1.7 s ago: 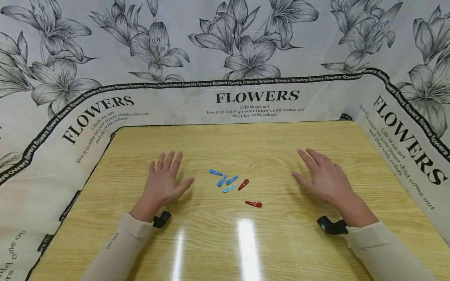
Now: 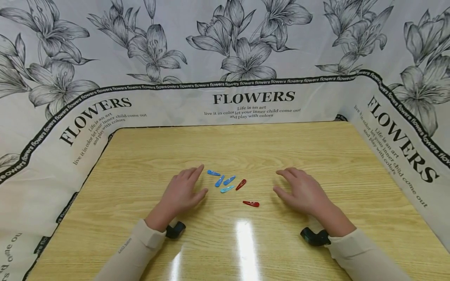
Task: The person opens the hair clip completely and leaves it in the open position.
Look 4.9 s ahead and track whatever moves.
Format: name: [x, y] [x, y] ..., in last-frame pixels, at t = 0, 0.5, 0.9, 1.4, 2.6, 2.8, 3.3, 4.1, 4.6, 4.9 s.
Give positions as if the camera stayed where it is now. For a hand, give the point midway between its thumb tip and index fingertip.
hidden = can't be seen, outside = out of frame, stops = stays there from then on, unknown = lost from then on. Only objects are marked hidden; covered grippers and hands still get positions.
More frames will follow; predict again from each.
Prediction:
left hand: [212, 177] [219, 182] [225, 186] [231, 191] [247, 198] [248, 198] stops
right hand: [282, 180] [278, 185] [275, 188] [272, 192] [267, 200] [266, 202] stops

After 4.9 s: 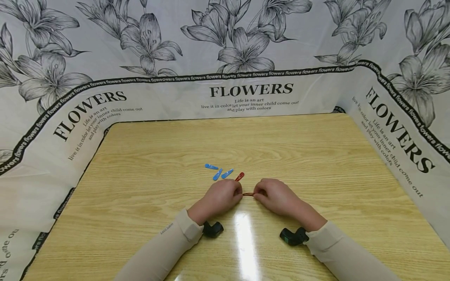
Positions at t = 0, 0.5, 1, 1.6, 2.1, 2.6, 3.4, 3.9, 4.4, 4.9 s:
red hair clip: [248, 194] [248, 188] [246, 180] [242, 174] [242, 171] [242, 172] [241, 174] [241, 174] [241, 176] [242, 180]
left hand: [248, 195] [249, 188] [247, 180] [242, 172] [243, 172] [243, 172] [242, 173] [242, 173] [243, 175] [242, 179]
right hand: [261, 196] [260, 189] [257, 181] [251, 177] [252, 171] [252, 173] [251, 175] [252, 174] [253, 174] [253, 178]

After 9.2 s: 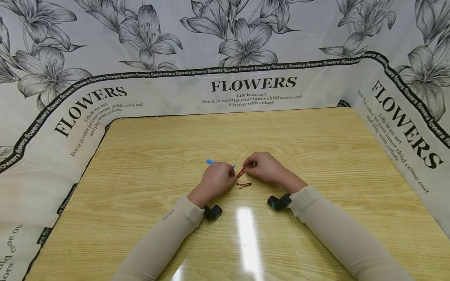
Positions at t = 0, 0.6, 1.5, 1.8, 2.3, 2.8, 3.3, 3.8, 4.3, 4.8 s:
left hand: [242, 178] [242, 178] [242, 172] [243, 171] stops

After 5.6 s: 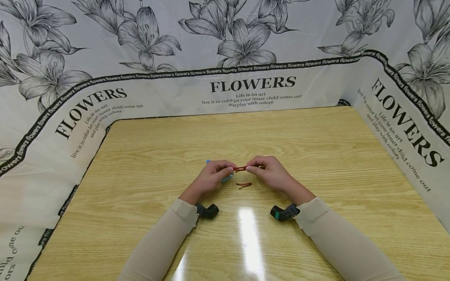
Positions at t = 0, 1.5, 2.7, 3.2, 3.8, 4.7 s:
red hair clip: [240, 169] [242, 171] [242, 176] stops
left hand: [242, 168] [244, 172] [243, 175] [244, 177] [244, 178] [241, 174]

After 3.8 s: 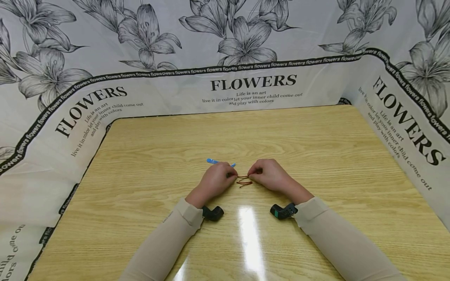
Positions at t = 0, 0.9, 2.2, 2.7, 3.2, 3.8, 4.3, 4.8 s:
left hand: [244, 176] [242, 173] [227, 178] [226, 180] [228, 180] [228, 179] [227, 177] [227, 172]
right hand: [255, 175] [253, 171] [241, 171] [239, 173] [239, 174] [239, 174] [238, 172] [238, 169]

